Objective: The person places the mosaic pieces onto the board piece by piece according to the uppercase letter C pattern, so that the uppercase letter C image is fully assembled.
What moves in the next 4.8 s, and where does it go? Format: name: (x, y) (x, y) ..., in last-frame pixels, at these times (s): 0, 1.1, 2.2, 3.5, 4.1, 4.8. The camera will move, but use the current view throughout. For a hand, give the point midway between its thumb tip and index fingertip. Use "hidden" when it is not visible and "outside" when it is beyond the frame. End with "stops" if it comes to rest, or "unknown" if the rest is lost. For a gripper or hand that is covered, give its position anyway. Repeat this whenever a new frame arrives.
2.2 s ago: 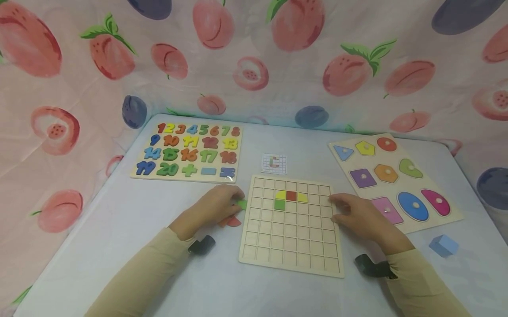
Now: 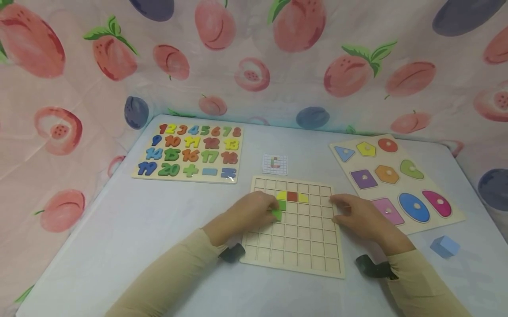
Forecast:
left hand: (279, 214) (283, 216) (284, 217) (246, 208) (232, 213) (234, 211)
right hand: (332, 208) (332, 208) (332, 208) (330, 205) (327, 204) (324, 201)

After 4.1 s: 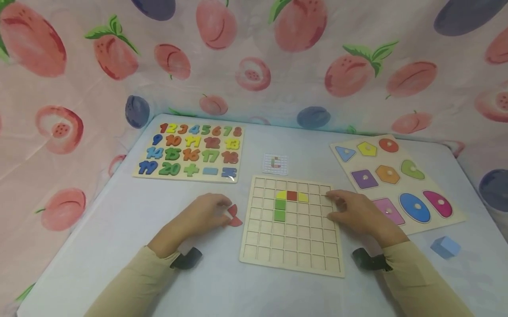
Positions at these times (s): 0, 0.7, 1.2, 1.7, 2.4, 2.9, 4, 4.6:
red quarter-circle tile: (233, 210) (233, 210) (233, 209) (234, 207) (234, 206) (233, 206) (257, 213) (274, 224)
left hand: (232, 212) (234, 210) (237, 209) (236, 209) (237, 206) (239, 206) (263, 214) (280, 223)

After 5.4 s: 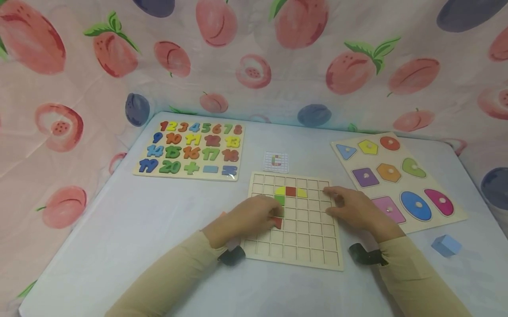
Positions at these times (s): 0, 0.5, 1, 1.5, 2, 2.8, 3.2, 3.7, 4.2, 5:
left hand: (281, 219) (281, 219) (282, 220) (274, 210) (254, 206) (233, 211) (230, 210) (227, 213) (225, 213) (227, 209)

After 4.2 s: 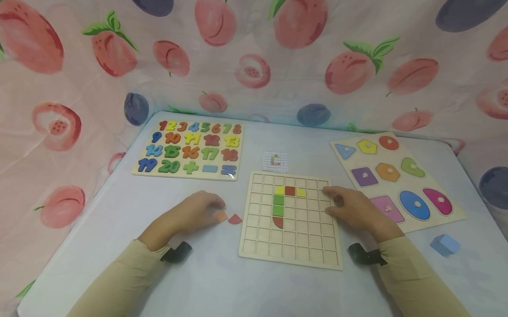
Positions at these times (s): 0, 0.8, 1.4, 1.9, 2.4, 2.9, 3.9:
orange square tile: (221, 216) (225, 209) (228, 203) (227, 202) (237, 200) (256, 204) (278, 216)
left hand: (225, 213) (227, 209) (230, 204) (230, 202) (239, 198) (258, 202) (280, 216)

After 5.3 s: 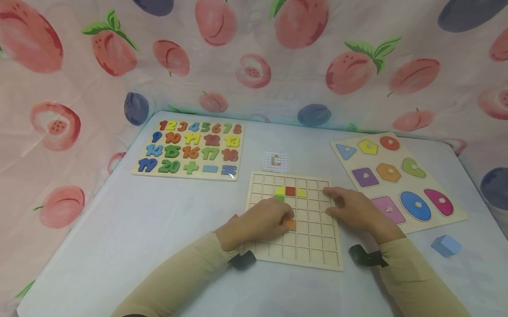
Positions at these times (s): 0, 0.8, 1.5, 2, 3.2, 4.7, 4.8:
red quarter-circle tile: hidden hidden hidden hidden (237, 216) (245, 206) (250, 207)
left hand: (292, 223) (291, 222) (278, 212) (256, 207) (241, 212) (248, 206) (252, 207)

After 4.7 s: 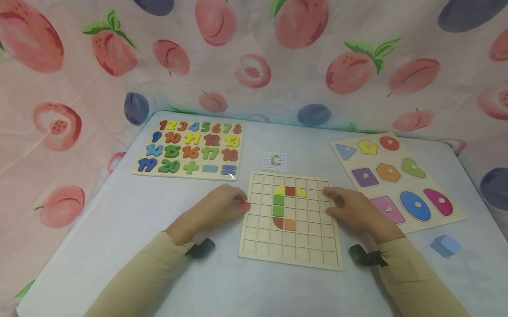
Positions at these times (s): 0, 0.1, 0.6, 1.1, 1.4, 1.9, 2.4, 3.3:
red quarter-circle tile: (245, 206) (250, 207) (275, 213) (288, 220) (293, 222) (299, 225) stops
left hand: (248, 206) (252, 207) (277, 214) (291, 220) (296, 222) (302, 225) (303, 224) (305, 222)

